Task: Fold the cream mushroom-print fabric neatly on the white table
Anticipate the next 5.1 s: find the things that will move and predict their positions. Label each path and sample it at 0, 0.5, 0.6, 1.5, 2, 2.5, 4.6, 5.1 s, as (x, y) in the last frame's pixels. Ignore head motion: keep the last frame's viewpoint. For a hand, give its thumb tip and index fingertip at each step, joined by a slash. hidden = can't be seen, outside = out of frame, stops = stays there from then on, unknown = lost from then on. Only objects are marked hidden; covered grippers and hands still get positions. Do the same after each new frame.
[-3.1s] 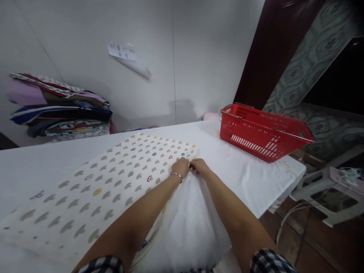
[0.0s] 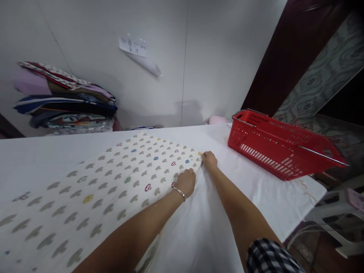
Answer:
cream mushroom-print fabric: (123, 184) (120, 189) (120, 189) (117, 199) (126, 193) (131, 193) (103, 206) (102, 206)
left hand: (191, 181)/(195, 178) (187, 199)/(188, 186) (185, 208)/(185, 190) (161, 258)/(161, 225) (137, 266)/(139, 231) (65, 238)/(64, 222) unknown
right hand: (203, 155)/(202, 155) (191, 171)/(191, 164) (191, 172)/(191, 165) (173, 190)/(173, 180) (164, 209)/(165, 193) (163, 209)/(161, 193) outside outside

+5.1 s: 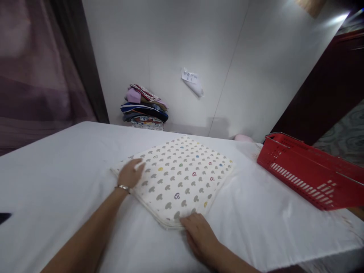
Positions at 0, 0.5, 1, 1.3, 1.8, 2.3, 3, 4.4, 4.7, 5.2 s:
left hand: (143, 165)/(141, 162) (179, 237)/(185, 223) (180, 231)/(180, 233) (185, 230)/(189, 225) (187, 231)/(186, 234) (192, 235)/(193, 228) (191, 234)/(194, 231) stops
right hand: (191, 233)/(180, 223) (188, 230)/(183, 225) (195, 230)/(187, 221) (193, 228)/(187, 223) (223, 198)/(218, 192) (224, 187)/(219, 185) unknown

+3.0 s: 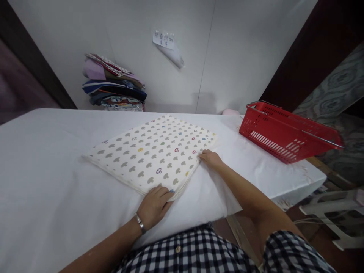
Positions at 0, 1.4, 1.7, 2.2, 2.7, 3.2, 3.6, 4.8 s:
left hand: (171, 200)/(174, 197) (172, 199)/(175, 197) (172, 199)/(175, 197) (172, 199)/(175, 197) (172, 200)/(173, 199) (171, 200)/(172, 200) (171, 200)/(173, 200) (157, 198)/(159, 191)

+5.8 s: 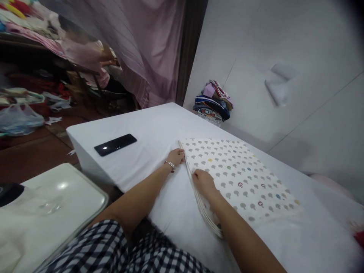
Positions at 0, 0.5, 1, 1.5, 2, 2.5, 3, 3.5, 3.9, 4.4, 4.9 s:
left hand: (184, 155)/(184, 152) (184, 154)/(184, 151) (179, 144)/(178, 143) (178, 141)/(181, 140) (178, 142)/(181, 141) (175, 140)/(178, 140) (178, 142)/(179, 142) (177, 141)/(177, 141) (176, 142)/(180, 139) (180, 148)/(183, 150) (180, 148)/(182, 150)

